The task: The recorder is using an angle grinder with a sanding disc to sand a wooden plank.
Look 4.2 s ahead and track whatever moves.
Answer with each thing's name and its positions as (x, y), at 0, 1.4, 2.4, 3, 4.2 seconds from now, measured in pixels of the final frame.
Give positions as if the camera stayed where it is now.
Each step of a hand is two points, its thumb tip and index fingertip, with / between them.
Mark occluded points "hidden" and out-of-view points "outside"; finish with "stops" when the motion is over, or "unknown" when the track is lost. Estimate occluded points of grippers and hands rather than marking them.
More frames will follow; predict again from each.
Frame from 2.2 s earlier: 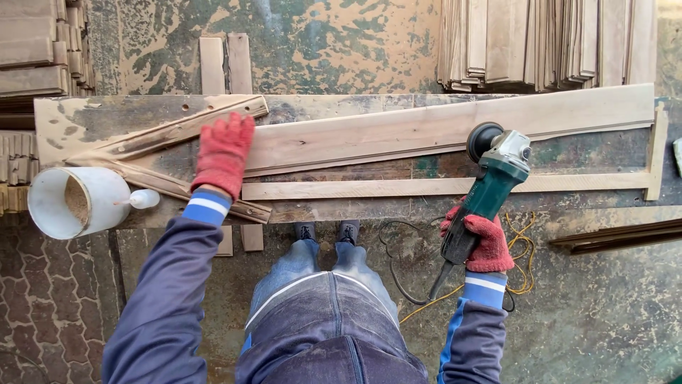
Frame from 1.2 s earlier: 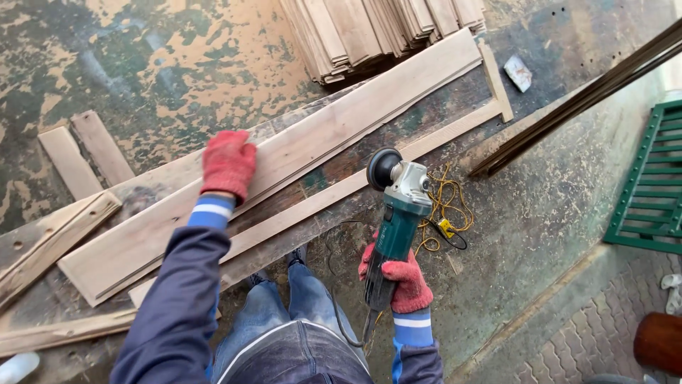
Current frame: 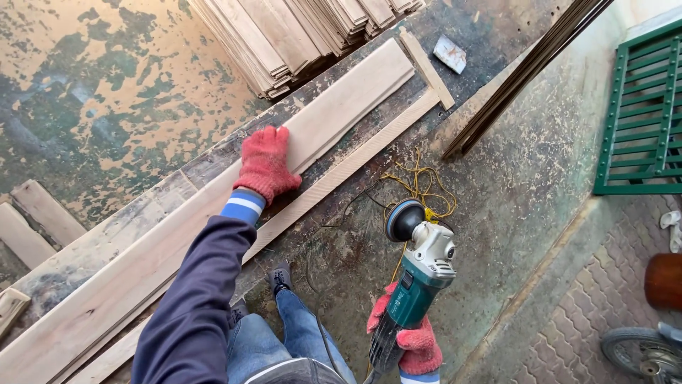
teal angle grinder: (411, 286) (227, 309) (231, 287) (188, 316) (153, 341)
long wide grooved wooden plank: (218, 217) (212, 237) (203, 238) (195, 242) (217, 219)
left hand: (295, 179)/(283, 134) (83, 361)/(21, 365) (88, 361)/(24, 357) (89, 360)/(22, 357) (85, 359)/(18, 353)
right hand: (408, 331)/(396, 280) (221, 319)/(221, 299) (230, 293)/(219, 275) (185, 326)/(178, 307) (144, 365)/(151, 341)

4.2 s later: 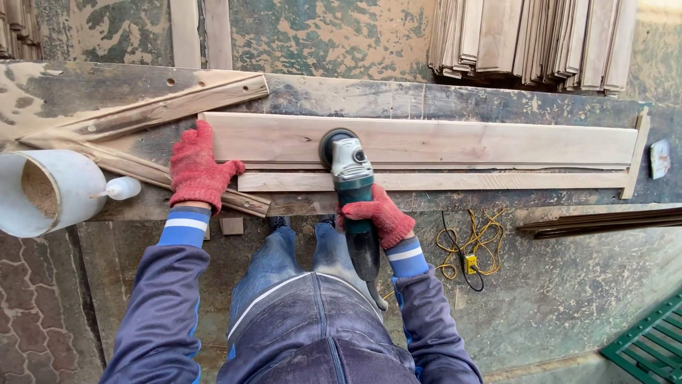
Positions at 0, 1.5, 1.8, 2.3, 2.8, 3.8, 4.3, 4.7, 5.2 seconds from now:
teal angle grinder: (354, 198) (392, 197) (324, 196) (371, 179) (456, 178) (453, 177) (367, 177) (395, 173) (394, 172)
long wide grooved wooden plank: (418, 144) (424, 146) (420, 144) (423, 144) (430, 143) (421, 145) (433, 145) stops
right hand: (341, 211)/(343, 196) (388, 205)/(380, 189) (312, 213)/(313, 196) (357, 189)/(358, 175) (457, 179)/(445, 166) (449, 178)/(441, 167) (357, 188)/(355, 175) (383, 181)/(384, 167) (384, 183)/(381, 170)

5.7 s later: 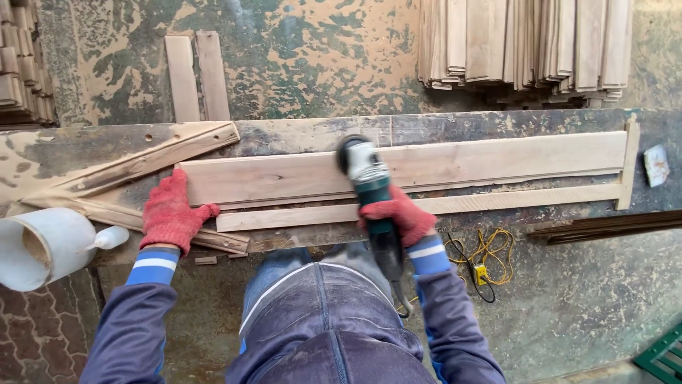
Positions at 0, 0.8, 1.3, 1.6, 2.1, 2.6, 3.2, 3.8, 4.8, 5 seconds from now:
teal angle grinder: (373, 201) (353, 194) (259, 210) (313, 209) (325, 225) (309, 221) (492, 203) (498, 198) (452, 195) (439, 197)
long wide grooved wooden plank: (405, 170) (396, 162) (390, 163) (390, 165) (391, 169) (399, 163) (408, 162) (402, 171) (403, 159) (403, 158)
left hand: (216, 209)/(181, 176) (223, 204)/(186, 169) (211, 208)/(185, 172) (209, 210)/(184, 173) (209, 210)/(182, 172) (206, 208)/(178, 174) (334, 146)/(315, 133) (358, 160)/(354, 146) (345, 153)/(341, 139) (340, 152)/(341, 136)
right hand: (362, 211)/(363, 198) (346, 204)/(342, 191) (245, 223)/(250, 206) (301, 220)/(305, 205) (316, 241)/(314, 222) (300, 239)/(303, 223) (487, 209)/(480, 197) (497, 201)/(486, 191) (447, 197)/(440, 188) (434, 204)/(427, 192)

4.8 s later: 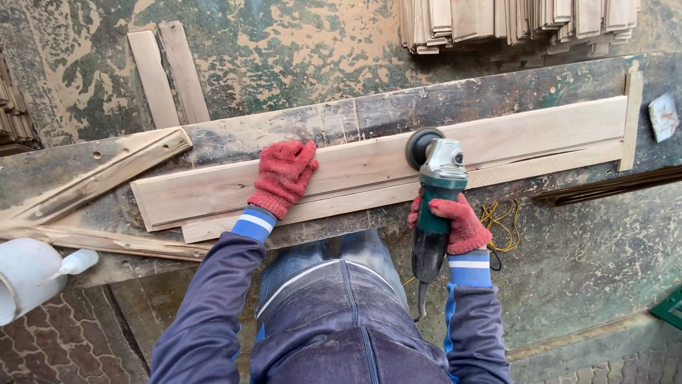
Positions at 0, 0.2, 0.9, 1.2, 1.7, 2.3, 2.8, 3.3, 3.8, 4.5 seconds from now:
teal angle grinder: (435, 201) (421, 204) (421, 207) (360, 211) (386, 210) (419, 202) (379, 198) (395, 194) (362, 201) (550, 197)
long wide grooved wooden plank: (382, 161) (382, 160) (374, 157) (377, 152) (372, 155) (373, 156) (369, 155) (364, 156) (370, 158) (378, 166)
left hand: (318, 160)/(313, 146) (312, 160)/(312, 142) (303, 154)/(300, 142) (300, 153)/(296, 147) (298, 153)/(295, 150) (291, 146)/(291, 129) (284, 144)/(287, 124) (281, 146)/(284, 128) (294, 146)/(295, 134) (350, 158)/(339, 139)
right hand: (429, 204)/(423, 192) (414, 213)/(408, 197) (412, 213)/(406, 197) (351, 228)/(351, 208) (379, 222)/(375, 206) (415, 207)/(408, 193) (370, 205)/(367, 194) (386, 199)/(382, 185) (350, 214)/(352, 198) (563, 202)/(536, 181)

